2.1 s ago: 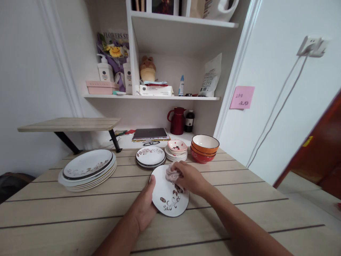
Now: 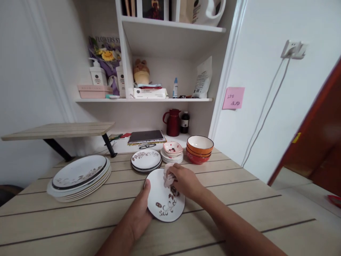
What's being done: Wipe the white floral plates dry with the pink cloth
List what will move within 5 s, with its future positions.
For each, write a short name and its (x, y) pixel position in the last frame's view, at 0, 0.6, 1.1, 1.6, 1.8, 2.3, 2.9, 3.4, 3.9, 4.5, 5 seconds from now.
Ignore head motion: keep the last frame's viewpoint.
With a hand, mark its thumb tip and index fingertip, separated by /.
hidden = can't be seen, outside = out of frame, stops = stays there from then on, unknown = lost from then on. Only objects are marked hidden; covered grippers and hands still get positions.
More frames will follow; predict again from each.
pink cloth: (169, 176) (156, 177) (157, 210) (171, 179) (167, 172) (156, 177) (154, 189) (166, 208) (169, 190) (164, 170) (157, 203)
left hand: (152, 180)/(161, 179) (145, 179)/(164, 179) (148, 179)/(169, 180) (152, 180)/(161, 179) (152, 180)/(162, 179) (146, 178)/(164, 178) (144, 180)/(164, 177) (145, 179)/(167, 178) (151, 179)/(160, 177) (155, 182)/(162, 178) (147, 180)/(165, 182)
right hand: (175, 183)/(169, 176) (163, 187)/(152, 183) (170, 222)/(157, 227) (177, 188)/(172, 184) (172, 180)/(167, 176) (163, 187)/(152, 187) (168, 199)/(154, 205) (179, 219)/(170, 223) (177, 199)/(167, 180) (169, 179)/(159, 172) (164, 209)/(151, 210)

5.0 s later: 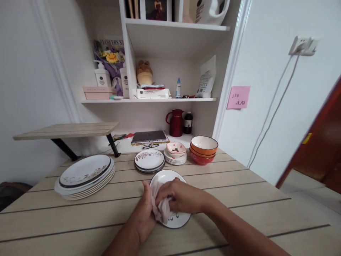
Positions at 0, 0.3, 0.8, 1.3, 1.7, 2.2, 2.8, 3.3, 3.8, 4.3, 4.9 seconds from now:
pink cloth: (161, 203) (179, 204) (167, 171) (159, 186) (178, 204) (169, 173) (161, 205) (163, 177) (177, 196) (177, 202) (169, 178)
left hand: (151, 180)/(169, 182) (155, 179)/(167, 179) (158, 180)/(166, 178) (149, 179)/(167, 176) (151, 179)/(167, 179) (156, 180)/(163, 178) (149, 180)/(168, 178) (157, 180)/(167, 180) (152, 180)/(162, 179) (155, 180)/(165, 179) (158, 180)/(168, 180)
right hand: (168, 209)/(155, 210) (187, 214)/(176, 210) (173, 183)/(165, 175) (171, 203)/(153, 197) (188, 213)/(173, 211) (175, 183)/(168, 174) (171, 215)/(157, 215) (168, 184)/(160, 178) (181, 200)/(176, 194) (182, 208)/(172, 199) (173, 186)/(165, 171)

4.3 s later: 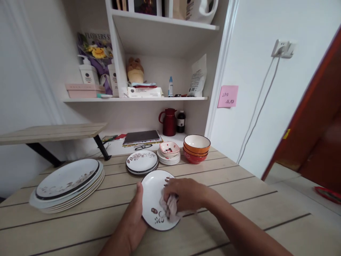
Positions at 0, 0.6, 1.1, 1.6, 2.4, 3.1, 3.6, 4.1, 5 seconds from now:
small white floral plate: (161, 200) (165, 204) (162, 202) (160, 198) (158, 197) (159, 196) (157, 195) (171, 176) (160, 187)
pink cloth: (171, 206) (162, 180) (151, 195) (176, 205) (152, 212) (161, 173) (148, 192) hidden hidden
left hand: (147, 184)/(158, 182) (150, 184)/(161, 182) (142, 183)/(161, 178) (146, 183)/(158, 181) (139, 184)/(161, 183) (152, 185)/(155, 180) (138, 182)/(154, 178) (147, 184)/(151, 179) (149, 186)/(154, 177)
right hand: (175, 211)/(166, 202) (167, 188)/(157, 173) (162, 210)/(144, 200) (180, 203)/(167, 202) (162, 222)/(145, 218) (165, 182)/(157, 171) (157, 225)/(146, 204) (173, 170)/(177, 165) (170, 171)/(167, 165)

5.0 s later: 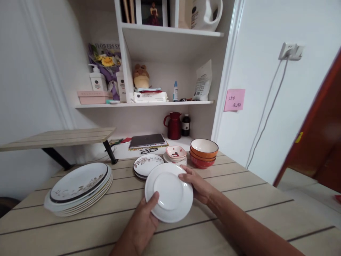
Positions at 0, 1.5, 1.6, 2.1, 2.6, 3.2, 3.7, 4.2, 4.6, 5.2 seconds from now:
small white floral plate: (169, 193) (180, 205) (178, 209) (150, 180) (157, 182) (170, 188) (170, 207) (169, 206) (167, 204) (167, 203)
pink cloth: hidden (153, 198) (165, 173) (164, 177) (180, 167) (178, 170) (176, 172) (186, 165) (162, 186) (167, 198)
left hand: (159, 191)/(162, 183) (172, 205)/(170, 192) (170, 202)/(171, 193) (145, 183)/(148, 172) (153, 189)/(152, 180) (164, 198)/(169, 188) (155, 188)/(163, 184) (161, 196)/(165, 193) (160, 195)/(164, 190) (161, 194)/(165, 189)
right hand: (179, 176)/(175, 170) (161, 202)/(152, 202) (170, 183)/(162, 180) (166, 188)/(156, 180) (178, 170)/(173, 166) (181, 178)/(173, 171) (178, 191)/(168, 173) (182, 168)/(184, 166) (176, 205)/(157, 189) (167, 203)/(164, 197)

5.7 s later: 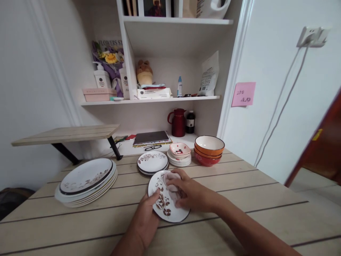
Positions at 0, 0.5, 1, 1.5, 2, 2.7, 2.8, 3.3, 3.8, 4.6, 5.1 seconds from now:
small white floral plate: (169, 196) (169, 196) (170, 196) (176, 202) (178, 203) (168, 195) (168, 195) (174, 198) (177, 204) (174, 198) (173, 199)
pink cloth: (173, 186) (172, 184) (173, 184) (171, 177) (162, 184) (181, 209) (181, 210) (174, 175) (164, 180) (165, 199) (162, 178)
left hand: (164, 189)/(167, 182) (164, 190)/(167, 183) (166, 192)/(167, 184) (172, 204)/(172, 190) (174, 207)/(173, 192) (164, 191)/(165, 184) (164, 190)/(164, 183) (171, 201)/(169, 186) (172, 206)/(171, 191) (156, 182)/(171, 182) (154, 182)/(169, 180)
right hand: (180, 204)/(167, 188) (179, 192)/(168, 182) (180, 187)/(170, 183) (176, 183)/(166, 178) (169, 192)/(159, 192) (186, 212)/(174, 210) (187, 214)/(173, 211) (179, 181)/(170, 174) (175, 187)/(165, 179) (169, 200)/(159, 194) (167, 189)/(161, 180)

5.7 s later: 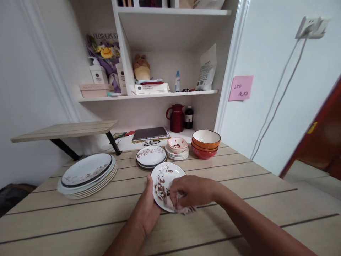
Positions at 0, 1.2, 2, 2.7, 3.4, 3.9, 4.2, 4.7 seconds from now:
pink cloth: (176, 203) (160, 197) (164, 169) (182, 186) (164, 170) (159, 184) (169, 198) (183, 190)
right hand: (181, 211)/(174, 208) (163, 207)/(153, 196) (169, 179)/(159, 170) (185, 193)/(174, 188) (170, 178)/(160, 171) (167, 192)/(152, 185) (177, 202)/(159, 205) (189, 196)/(176, 193)

